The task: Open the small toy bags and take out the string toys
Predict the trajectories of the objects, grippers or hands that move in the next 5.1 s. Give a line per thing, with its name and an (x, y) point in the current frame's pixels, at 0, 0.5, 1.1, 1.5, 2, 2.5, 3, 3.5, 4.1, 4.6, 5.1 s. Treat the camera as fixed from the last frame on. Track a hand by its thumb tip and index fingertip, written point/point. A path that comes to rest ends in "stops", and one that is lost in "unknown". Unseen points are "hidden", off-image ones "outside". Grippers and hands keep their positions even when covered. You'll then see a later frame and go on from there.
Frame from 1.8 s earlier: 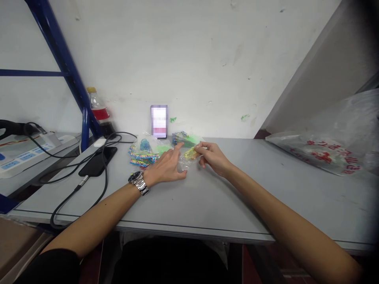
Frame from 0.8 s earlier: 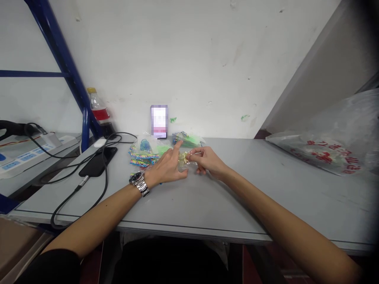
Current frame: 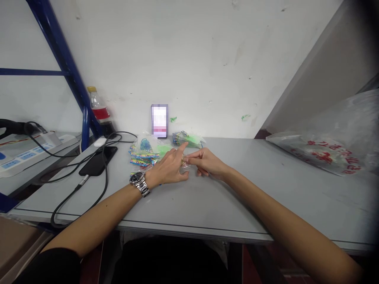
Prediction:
clear toy bag with colorful header: (182, 165) (182, 166) (182, 165) (184, 170) (188, 166) (187, 166) (186, 167) (185, 167) (186, 163) (188, 158) (150, 155)
left hand: (187, 172)/(191, 142) (186, 170)/(189, 142) (192, 167)/(185, 140) (181, 150)/(183, 151) (177, 148)/(180, 148) (176, 147)/(177, 148) (173, 151)/(177, 152) (184, 153)/(175, 154) (177, 150)/(169, 153) (180, 150)/(175, 153) (150, 135)/(152, 133)
right hand: (182, 160)/(180, 165) (184, 162)/(182, 166) (188, 148)/(190, 161) (192, 145)/(191, 155) (193, 149)/(194, 142) (196, 150)/(195, 150) (195, 149)/(195, 154) (185, 156)/(196, 155) (192, 153)/(201, 152) (196, 147)/(206, 148) (202, 145)/(200, 142)

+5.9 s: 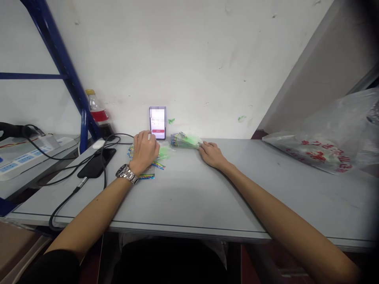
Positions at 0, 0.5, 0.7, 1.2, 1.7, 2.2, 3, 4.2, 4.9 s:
clear toy bag with colorful header: (187, 140) (195, 138) (195, 138) (188, 153) (185, 154) (190, 159) (188, 170) stops
green string toy: (190, 141) (199, 139) (198, 139) (191, 153) (189, 154) (189, 156) (185, 168) stops
left hand: (155, 142)/(157, 141) (176, 163)/(173, 167) (176, 163)/(173, 166) (174, 160)/(171, 163) (167, 158)/(166, 160) (167, 156)/(166, 158) (183, 158)/(181, 153) (180, 160)/(179, 158) (177, 158)/(176, 160)
right hand: (200, 148)/(198, 152) (210, 141)/(206, 141) (212, 138)/(209, 137) (200, 141)/(201, 137) (197, 144)/(197, 141) (197, 147)/(197, 137) (186, 155)/(187, 139) (185, 155)/(184, 143) (186, 155)/(184, 144)

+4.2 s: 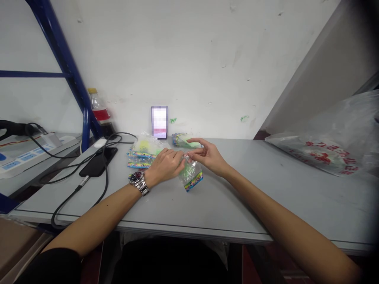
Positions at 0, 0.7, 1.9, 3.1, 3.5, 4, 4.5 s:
clear toy bag with colorful header: (190, 173) (189, 171) (184, 167) (186, 164) (190, 166) (190, 167) (193, 170)
left hand: (182, 159)/(181, 158) (179, 158)/(178, 159) (171, 152)/(172, 156) (172, 152)/(171, 155) (172, 151)/(172, 153) (171, 152)/(178, 151) (175, 154)/(181, 155)
right hand: (188, 155)/(187, 143) (189, 155)/(187, 143) (188, 157)/(187, 148) (193, 155)/(191, 144) (193, 155)/(191, 145) (192, 155)/(190, 144) (196, 158)/(189, 146)

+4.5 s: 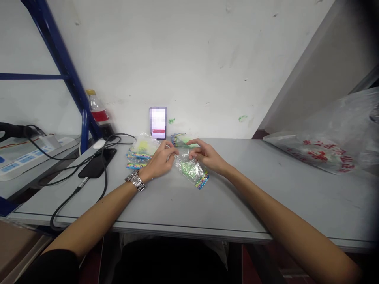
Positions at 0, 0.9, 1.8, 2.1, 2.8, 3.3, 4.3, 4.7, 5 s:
clear toy bag with colorful header: (192, 170) (193, 167) (192, 165) (192, 164) (211, 164) (215, 162) (225, 162) stops
green string toy: (188, 168) (189, 166) (186, 162) (184, 159) (177, 155) (178, 154) (186, 163) (187, 164) (186, 167)
left hand: (173, 154)/(179, 156) (184, 162)/(181, 165) (179, 153)/(176, 159) (174, 150)/(173, 154) (173, 148)/(171, 153) (173, 148)/(172, 152) (183, 166)/(179, 167) (184, 164)/(179, 168) (182, 163)/(179, 167)
right hand: (194, 158)/(187, 146) (191, 153)/(186, 145) (191, 154)/(186, 150) (193, 156)/(187, 153) (208, 159)/(204, 161) (207, 158)/(206, 159) (199, 161)/(195, 160) (197, 164)/(192, 163) (196, 169)/(190, 168)

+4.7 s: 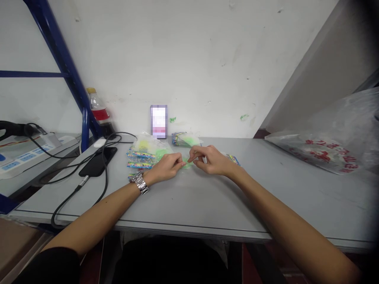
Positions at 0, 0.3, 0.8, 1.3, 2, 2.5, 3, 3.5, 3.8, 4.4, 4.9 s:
green string toy: (188, 163) (187, 166) (185, 165) (188, 166) (187, 164) (191, 150) (194, 145) (189, 152) (188, 153) (184, 154) (184, 156)
left hand: (185, 163)/(180, 167) (183, 162)/(179, 166) (180, 157)/(176, 162) (174, 160)/(173, 165) (178, 165)/(182, 169) (183, 167)/(185, 170) (184, 167)/(185, 169) (183, 155)/(183, 155) (183, 153)/(186, 148) (182, 152)/(182, 154) (182, 154)/(182, 159)
right hand: (198, 163)/(193, 162) (197, 168)/(191, 167) (198, 171)/(193, 170) (193, 167)/(198, 167) (195, 168)/(195, 170) (196, 148)/(197, 151) (200, 141)/(199, 144) (193, 147)/(190, 150) (190, 148)/(188, 150) (185, 155)/(186, 156) (186, 155)/(187, 159)

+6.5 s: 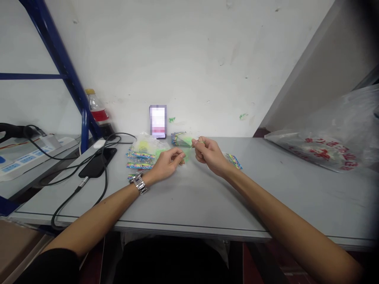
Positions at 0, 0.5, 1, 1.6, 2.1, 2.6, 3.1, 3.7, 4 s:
right hand: (190, 139)/(204, 148) (189, 155)/(207, 150) (190, 152)/(207, 149) (188, 152)/(206, 150) (188, 150)/(207, 150) (190, 148)/(209, 149) stops

